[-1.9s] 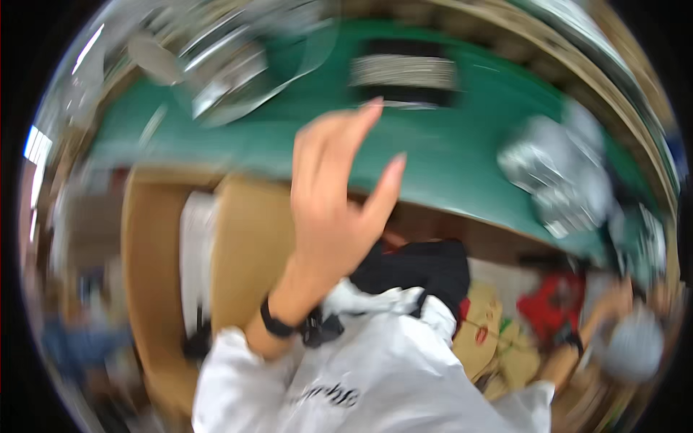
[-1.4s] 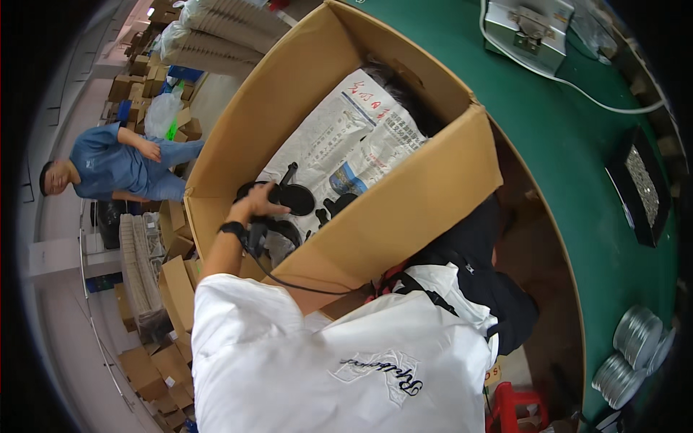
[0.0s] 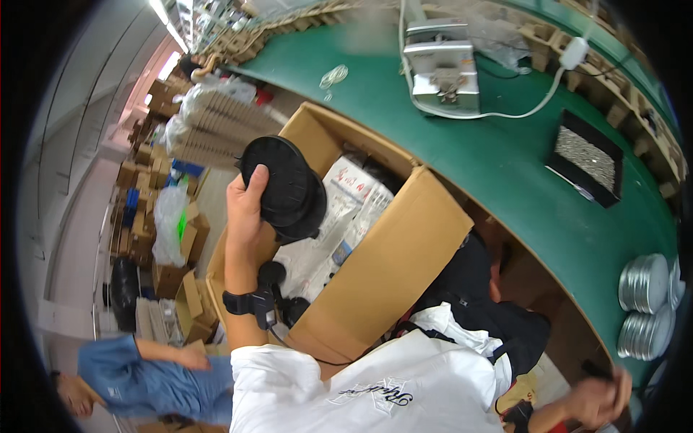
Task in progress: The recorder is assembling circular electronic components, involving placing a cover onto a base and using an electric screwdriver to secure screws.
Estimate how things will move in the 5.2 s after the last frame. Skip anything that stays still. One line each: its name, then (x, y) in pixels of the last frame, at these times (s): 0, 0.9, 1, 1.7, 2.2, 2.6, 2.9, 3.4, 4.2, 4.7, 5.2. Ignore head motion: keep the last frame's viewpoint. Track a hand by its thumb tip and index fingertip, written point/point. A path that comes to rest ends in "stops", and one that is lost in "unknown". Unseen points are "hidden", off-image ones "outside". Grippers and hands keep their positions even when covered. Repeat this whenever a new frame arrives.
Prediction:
black round plastic base: (275, 175) (441, 171) (507, 198) (574, 221) (570, 215) (570, 215) (570, 215) (570, 215) (570, 215) hidden hidden
black round plastic base: (302, 213) (488, 196) (547, 201) (613, 263) (604, 260) (604, 260) hidden hidden hidden hidden hidden
silver metal disc cover: (655, 283) (655, 283) (655, 283) (655, 283) (658, 261) (619, 265) (589, 260) stops
silver metal disc cover: hidden hidden hidden hidden hidden hidden hidden hidden (653, 262) (559, 217) (552, 225)
left hand: (265, 167)/(280, 166) (434, 154)/(452, 148) (516, 181)/(521, 175) (582, 236)/(598, 228) (591, 299)/(627, 239) (589, 280)/(619, 221) (583, 279)/(610, 224) (583, 275)/(605, 232) (574, 263)/(597, 205) (546, 239)/(555, 192) (542, 240)/(556, 198)
right hand: (614, 377)/(620, 370) (515, 233)/(512, 195) (562, 231)/(561, 205) (629, 265)/(636, 262) (656, 278)/(671, 265) (643, 272)/(648, 267) (609, 254)/(619, 244) (576, 277)/(595, 258) (644, 280)/(650, 264) (543, 236)/(553, 216) (538, 250)/(555, 223)

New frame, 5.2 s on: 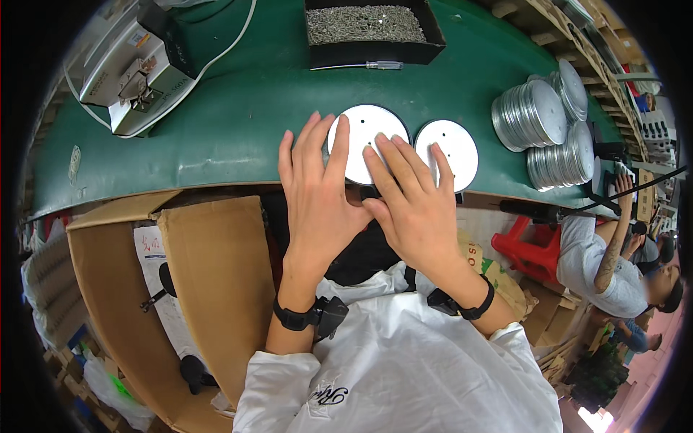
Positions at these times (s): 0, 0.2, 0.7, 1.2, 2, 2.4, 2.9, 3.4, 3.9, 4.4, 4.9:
black electric screwdriver: (531, 209) (531, 209) (531, 209) (523, 212) (551, 307) (613, 306) (616, 294) (626, 274) (613, 130) (594, 100) (624, 152)
left hand: (365, 187)/(349, 118) (372, 189)/(357, 117) (428, 20)/outside outside (479, 14)/(462, 7) (472, 328)/(491, 322) (469, 261)/(480, 250) (485, 264)/(494, 253) (435, 0)/outside (388, 26)/(381, 20) outside
right hand: (369, 208)/(371, 156) (367, 209)/(379, 152) (578, 239)/(589, 245) (538, 217)/(546, 204) (586, 368)/(575, 332) unknown

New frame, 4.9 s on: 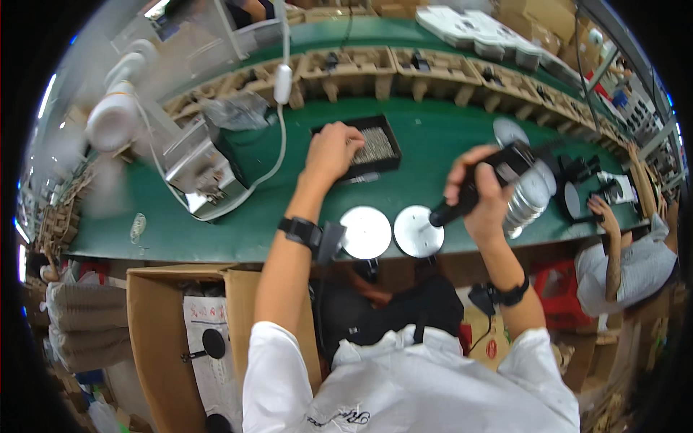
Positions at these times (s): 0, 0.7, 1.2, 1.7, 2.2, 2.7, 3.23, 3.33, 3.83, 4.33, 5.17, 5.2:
silver metal disc cover: (365, 233) (365, 233) (365, 233) (365, 233) (370, 234) (395, 230) (426, 230) (437, 230) hidden hidden hidden hidden
black electric screwdriver: (484, 183) (546, 256) (538, 265) (432, 154) (411, 155) (542, 246) (504, 268) (510, 270) (527, 253) stops
black round plastic base: (213, 344) (213, 344) (213, 344) (213, 344) (213, 344) (213, 344) (213, 344) (213, 344) (213, 344) (213, 344) (210, 409) (212, 418)
left hand: (359, 144)/(356, 140) (413, 268)/(415, 262) (415, 287)/(419, 278) (377, 263)/(326, 207) (369, 254)/(330, 207) (405, 252)/(379, 198) (422, 247)/(451, 209) (438, 244)/(468, 209) (538, 285)/(574, 249) (223, 365)/(208, 355) (194, 421)/(196, 429) (197, 429)/outside
right hand: (477, 165)/(469, 162) (616, 289)/(586, 240) (596, 289)/(562, 244) (378, 161)/(370, 162) (319, 204)/(327, 195) (549, 233)/(536, 221) (506, 253)/(515, 248) (517, 252)/(532, 246) (576, 261)/(586, 257) unknown

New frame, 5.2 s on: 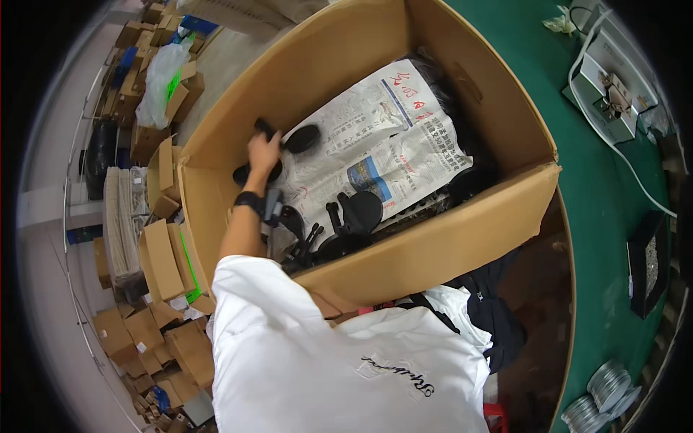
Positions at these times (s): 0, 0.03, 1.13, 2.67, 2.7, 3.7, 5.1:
black round plastic base: (301, 139) (291, 145) (566, 392) hidden hidden hidden hidden
black round plastic base: (271, 170) (267, 168) (612, 365) (630, 289) (630, 289) (630, 289) hidden
silver metal disc cover: (629, 382) (629, 382) (629, 382) (616, 333) (614, 333) (609, 329) (609, 329)
silver metal disc cover: hidden hidden hidden (640, 369) (640, 369) (640, 369) (607, 284)
left hand: (278, 133)/(267, 139) (268, 141)/(256, 144) (625, 389)/(628, 377) (605, 349)/(641, 333) (605, 348)/(640, 333) (607, 356)/(641, 339) (615, 305)/(641, 283)

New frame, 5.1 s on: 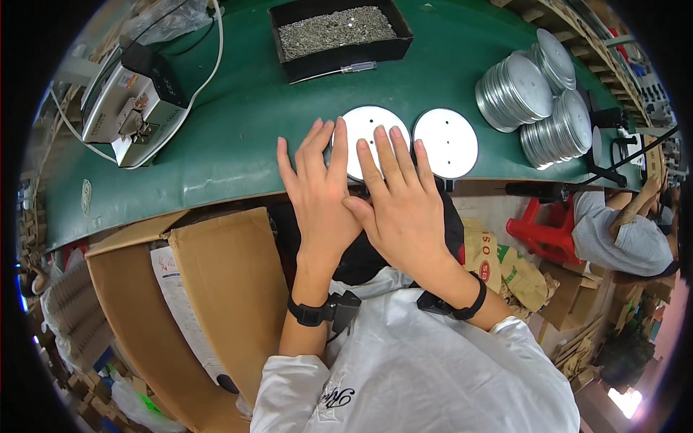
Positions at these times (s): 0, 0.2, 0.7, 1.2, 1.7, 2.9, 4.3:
black electric screwdriver: (538, 191) (538, 191) (538, 191) (521, 250) (637, 282) (640, 233) (651, 262)
left hand: (373, 174)/(341, 123) (380, 173)/(346, 116) (349, 46)/(340, 34) outside (497, 272)/(509, 261) (497, 228)/(507, 225) (476, 155)/(483, 151)
right hand: (352, 201)/(363, 142) (422, 196)/(433, 152) (528, 211)/(543, 196) (519, 259)/(530, 239) unknown

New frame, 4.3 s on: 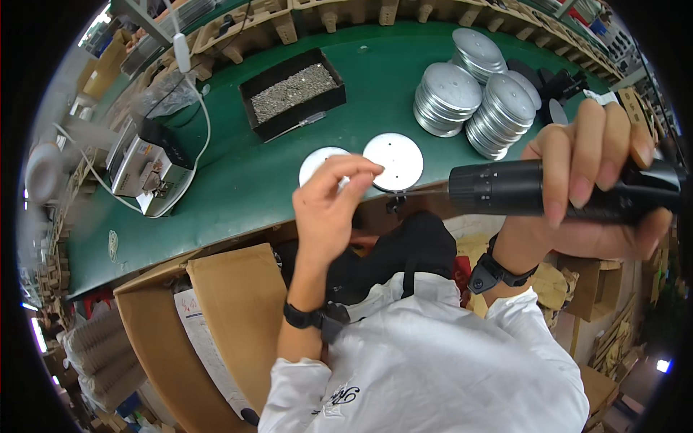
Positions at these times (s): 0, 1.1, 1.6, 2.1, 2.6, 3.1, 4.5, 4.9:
black electric screwdriver: (563, 189) (471, 179) (288, 130) (490, 146) (519, 198) (570, 150) hidden hidden
silver metal disc cover: (325, 171) (325, 171) (335, 182) (326, 176) (425, 167) hidden hidden hidden
left hand: (362, 170)/(368, 166) (355, 234)/(337, 192) (334, 216)/(283, 162) (341, 201)/(289, 145) (440, 191)/(426, 133) (551, 231)/(572, 177) outside outside
right hand: (654, 243)/(638, 149) (568, 224)/(470, 121) (256, 117)/(266, 119) (544, 123)/(504, 99) (505, 189)/(521, 178) (576, 198)/(587, 190) (497, 261)/(497, 252) (503, 258)/(502, 251)

